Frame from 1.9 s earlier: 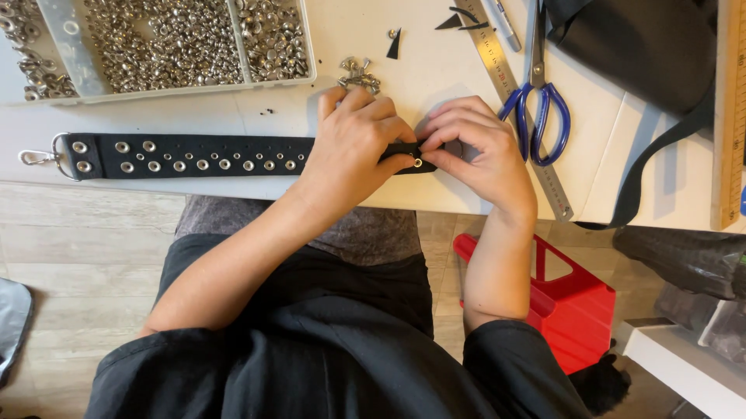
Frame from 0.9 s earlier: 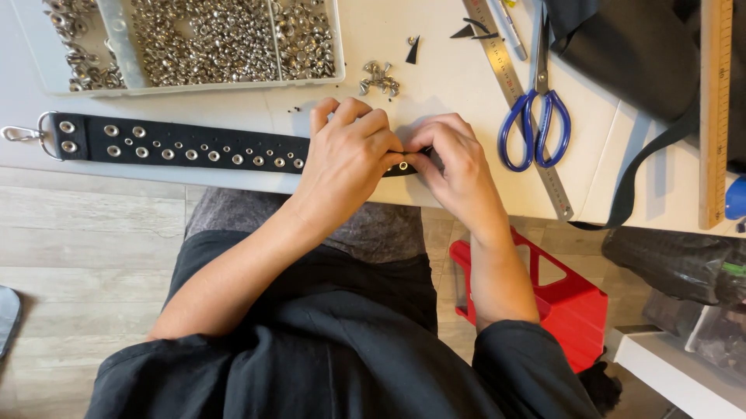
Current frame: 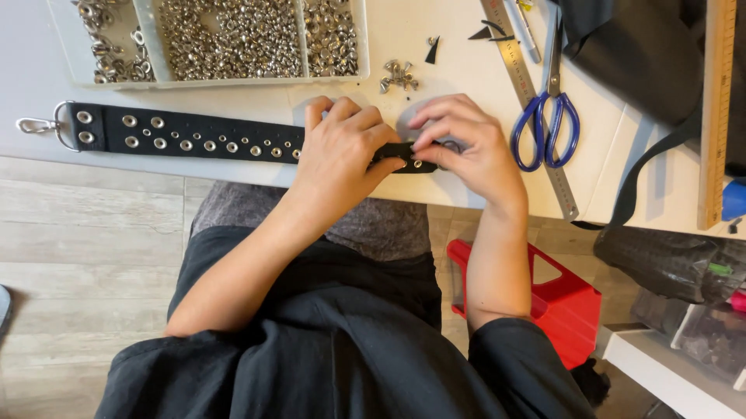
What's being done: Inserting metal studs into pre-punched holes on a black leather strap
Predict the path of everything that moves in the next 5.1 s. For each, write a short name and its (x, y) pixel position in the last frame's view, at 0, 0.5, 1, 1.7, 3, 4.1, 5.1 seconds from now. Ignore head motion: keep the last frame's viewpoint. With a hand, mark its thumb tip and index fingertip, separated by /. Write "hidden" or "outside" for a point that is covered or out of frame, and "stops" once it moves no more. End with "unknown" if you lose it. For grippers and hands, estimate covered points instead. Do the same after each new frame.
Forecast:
black leather strap with eyelets: (254, 140) (252, 138) (255, 133) (264, 132) (268, 127) (262, 134) (266, 134)
small silver stud: hidden hidden hidden hidden hidden (409, 82) (397, 154)
left hand: (399, 164)/(392, 145) (398, 164)/(387, 145) (398, 168)/(386, 147) (405, 167)/(393, 153) (411, 149)/(405, 145) (393, 154)/(380, 141) (388, 159)/(378, 145)
right hand: (406, 153)/(415, 145) (401, 154)/(407, 137) (404, 161)/(415, 150) (407, 162)/(418, 153) (403, 159)/(416, 148) (419, 84)/(417, 83) (395, 159)/(404, 155)

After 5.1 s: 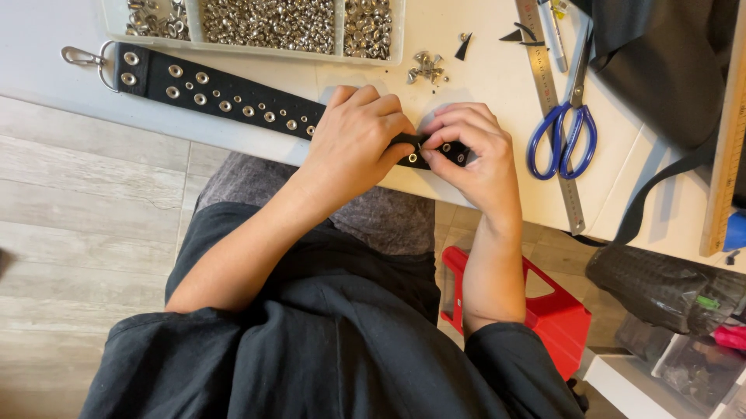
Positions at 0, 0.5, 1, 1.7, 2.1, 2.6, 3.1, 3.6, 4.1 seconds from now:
black leather strap with eyelets: (291, 112) (292, 112) (296, 112) (310, 122) (312, 119) (316, 117) stops
small silver stud: hidden hidden hidden hidden (437, 74) (452, 91) (459, 133) (432, 136) hidden
left hand: (409, 150)/(401, 135) (418, 154)/(407, 135) (424, 139)/(408, 141) (402, 156)/(391, 128) (414, 155)/(402, 127) (416, 145)/(403, 130) (413, 142)/(409, 130) (416, 142)/(412, 131) (419, 140)/(413, 129)
right hand: (417, 150)/(427, 147) (415, 149)/(424, 133) (412, 150)/(426, 147) (445, 126)/(449, 116) (438, 85)/(447, 72) (458, 87)/(472, 78) (464, 129)/(467, 123) (429, 136)/(436, 134) (431, 135)/(441, 135)

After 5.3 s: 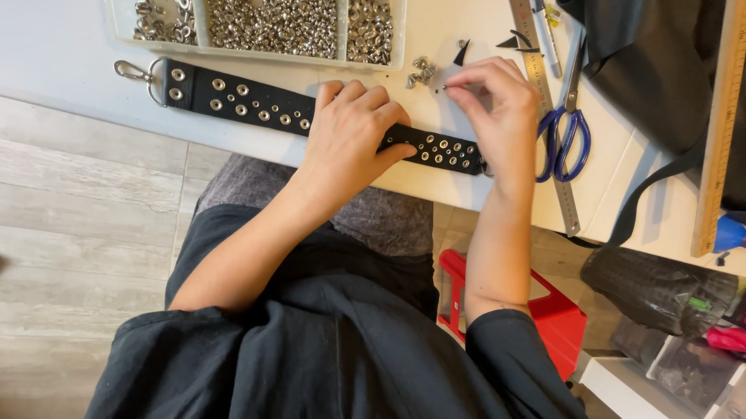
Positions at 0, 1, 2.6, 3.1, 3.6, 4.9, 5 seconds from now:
black leather strap with eyelets: (319, 116) (320, 117) (335, 117) (346, 116) (346, 116) (346, 123) (347, 125)
small silver stud: (444, 87) (414, 137) hidden hidden hidden hidden hidden
small silver stud: hidden hidden (419, 67) (532, 105) (534, 132) (426, 127) (418, 135)
right hand: (447, 86)/(449, 86) (412, 137)/(417, 128) (420, 68)/(425, 65) (515, 106)/(538, 111) (529, 136)/(541, 133) (424, 129)/(429, 126) (412, 132)/(417, 130)

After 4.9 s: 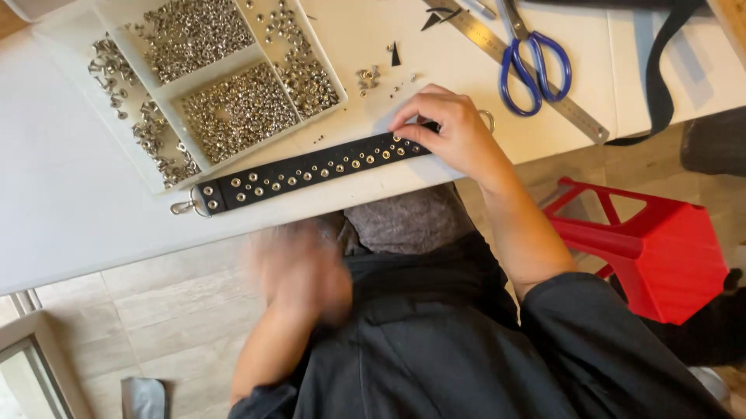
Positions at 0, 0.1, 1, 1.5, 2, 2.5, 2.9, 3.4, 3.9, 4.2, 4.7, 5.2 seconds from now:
black leather strap with eyelets: (333, 162) (333, 164) (333, 169) (334, 170) (334, 168) (341, 166) (338, 165) (333, 164) (335, 161) (346, 160) stops
small silver stud: (393, 132) (389, 141) (385, 149) hidden hidden hidden hidden hidden hidden hidden hidden hidden
small silver stud: hidden hidden (398, 75) (398, 75) (398, 75) (399, 77) (388, 89) (353, 150) hidden hidden hidden hidden
small silver stud: hidden hidden hidden hidden hidden hidden hidden hidden hidden hidden (368, 85) (370, 105)
left hand: (291, 293)/(280, 293) (377, 165)/(355, 138) (387, 171)/(370, 147) (387, 169)/(371, 151) (385, 170)/(371, 156) (379, 163)/(356, 149) (375, 157)/(355, 148) (369, 159)/(358, 151) (370, 160)/(362, 151) (368, 169)/(343, 144) (368, 161)/(346, 146) (363, 159)/(346, 147)
right hand: (392, 134)/(395, 129) (383, 142)/(386, 138) (380, 152)/(384, 148) (380, 151)/(387, 146) (380, 154)/(384, 145) (410, 96)/(411, 83) (404, 93)/(401, 91) (371, 155)/(376, 150) (371, 153)/(373, 137) (393, 127)/(395, 116) (371, 91)/(374, 78) (370, 109)/(369, 105)

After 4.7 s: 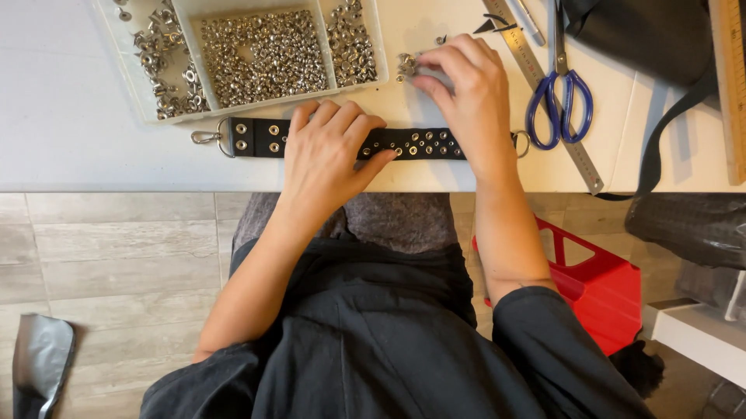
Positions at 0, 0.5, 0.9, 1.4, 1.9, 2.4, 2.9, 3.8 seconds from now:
small silver stud: (414, 70) (412, 91) (400, 138) hidden hidden hidden hidden hidden
small silver stud: hidden hidden hidden hidden hidden (419, 67) (393, 132) (381, 132)
left hand: (395, 148)/(377, 126) (390, 145)/(375, 128) (384, 151)/(377, 133) (385, 144)/(378, 137) (379, 146)/(360, 119) (386, 140)/(360, 112) (372, 131)/(362, 128) (371, 131)/(363, 128)
right hand: (414, 77)/(424, 64) (410, 95)/(412, 91) (394, 138)/(400, 135) (389, 140)/(391, 132) (441, 79)/(440, 71) (420, 61)/(424, 62) (393, 133)/(395, 129) (380, 139)/(386, 129)

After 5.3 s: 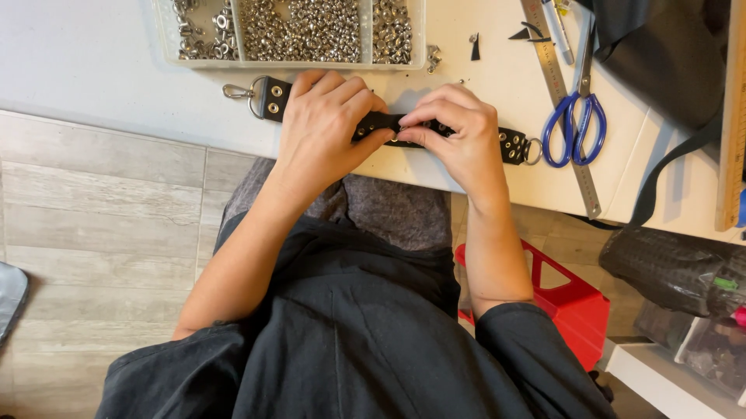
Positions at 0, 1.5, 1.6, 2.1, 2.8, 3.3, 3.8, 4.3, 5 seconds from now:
small silver stud: hidden hidden (433, 65) (435, 69) (393, 117) (378, 117) hidden hidden hidden
left hand: (394, 127)/(377, 114) (376, 128)/(357, 104) (379, 126)/(361, 104) (380, 122)/(365, 101) (380, 119)/(359, 105) (380, 125)/(356, 106) (381, 120)/(362, 114) (355, 124)/(335, 94) (365, 132)/(343, 100)
right hand: (396, 132)/(402, 123) (438, 78)/(442, 67) (433, 72)/(438, 63) (434, 73)/(440, 62) (392, 121)/(394, 115) (377, 116)/(386, 117) (374, 116)/(381, 112) (436, 87)/(440, 73) (422, 72)/(433, 55)

